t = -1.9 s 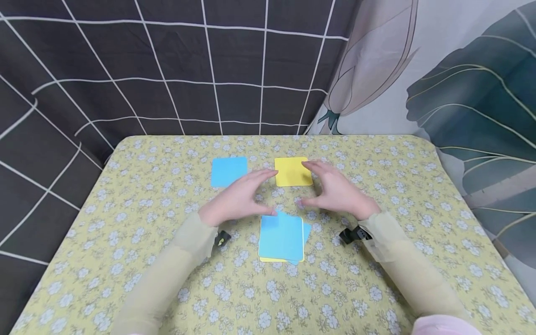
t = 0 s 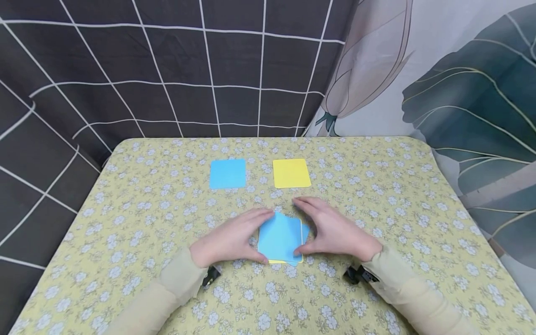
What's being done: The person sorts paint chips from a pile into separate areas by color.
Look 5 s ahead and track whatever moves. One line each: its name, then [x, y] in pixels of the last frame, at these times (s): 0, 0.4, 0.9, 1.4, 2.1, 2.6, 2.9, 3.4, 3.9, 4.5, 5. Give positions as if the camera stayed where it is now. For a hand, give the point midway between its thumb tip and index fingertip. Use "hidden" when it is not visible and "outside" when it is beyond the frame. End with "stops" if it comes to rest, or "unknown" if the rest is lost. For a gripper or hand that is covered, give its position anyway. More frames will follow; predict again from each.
blue paint chip: [280, 238] [280, 239] [280, 239] [280, 237] [279, 229] [272, 217] [265, 208] [251, 190] [233, 166] [227, 171] [228, 173]
left hand: [275, 237] [275, 239] [275, 239] [275, 239] [273, 229] [266, 217] [259, 208] [245, 190] [226, 164] [222, 170] [223, 172]
right hand: [297, 226] [296, 235] [295, 241] [295, 239] [293, 230] [286, 217] [280, 207] [265, 189] [247, 164] [241, 169] [241, 170]

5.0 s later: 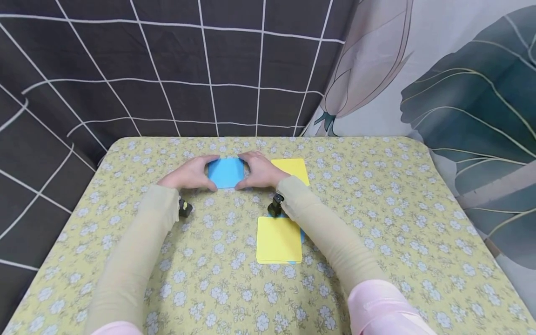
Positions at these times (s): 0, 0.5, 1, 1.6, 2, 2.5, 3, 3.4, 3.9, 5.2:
left hand: [220, 171] [228, 172] [238, 184] [250, 197] [258, 204] [266, 218] [273, 233] [273, 240] [274, 240] [274, 234]
right hand: [239, 170] [243, 164] [257, 170] [275, 175] [285, 184] [292, 197] [295, 213] [294, 226] [292, 238] [292, 234]

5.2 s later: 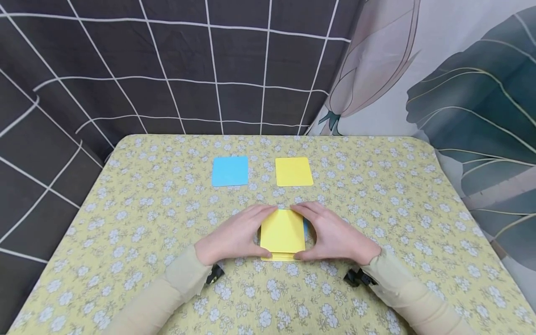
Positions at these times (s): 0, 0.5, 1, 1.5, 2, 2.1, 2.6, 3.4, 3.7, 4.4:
yellow paint chip: [282, 231] [285, 219] [292, 200] [295, 174] [296, 162] [295, 163] [294, 170] stops
left hand: [278, 232] [280, 219] [286, 201] [290, 174] [292, 162] [291, 162] [291, 169] stops
right hand: [295, 232] [299, 221] [303, 202] [306, 176] [307, 163] [307, 163] [304, 171] stops

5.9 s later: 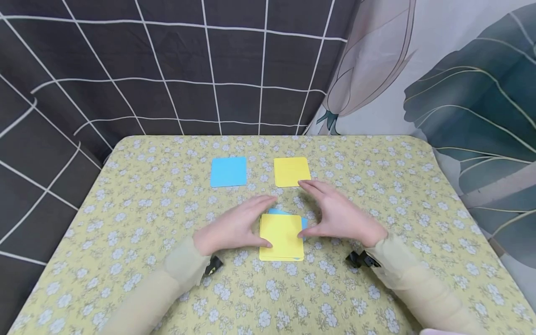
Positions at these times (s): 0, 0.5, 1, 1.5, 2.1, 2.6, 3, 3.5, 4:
yellow paint chip: [281, 236] [281, 236] [282, 239] [283, 240] [281, 228] [282, 208] [288, 182] [294, 158] [293, 165]
left hand: [278, 222] [276, 237] [277, 237] [277, 237] [275, 231] [277, 208] [282, 183] [289, 158] [290, 164]
right hand: [302, 209] [296, 228] [296, 238] [296, 243] [295, 231] [297, 209] [300, 185] [305, 158] [304, 165]

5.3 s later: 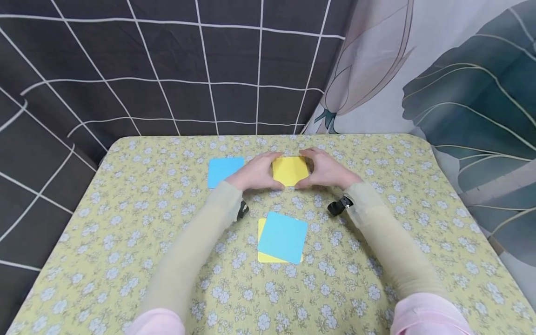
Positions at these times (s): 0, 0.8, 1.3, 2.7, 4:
left hand: [287, 169] [282, 171] [279, 175] [278, 222] [282, 236]
right hand: [301, 169] [301, 170] [301, 172] [300, 204] [296, 241]

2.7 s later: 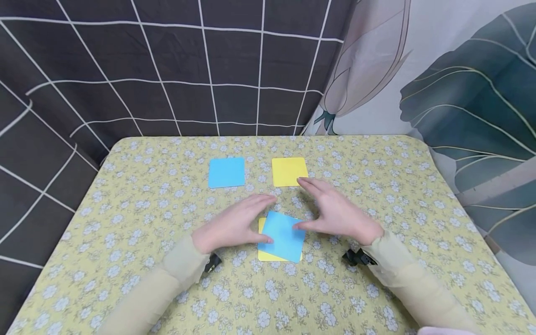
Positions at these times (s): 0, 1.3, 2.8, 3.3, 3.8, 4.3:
blue paint chip: [281, 236] [282, 237] [282, 230] [279, 225] [277, 219] [271, 213]
left hand: [278, 220] [282, 235] [279, 229] [276, 224] [272, 219] [266, 212]
right hand: [300, 203] [296, 239] [295, 232] [294, 226] [290, 220] [283, 214]

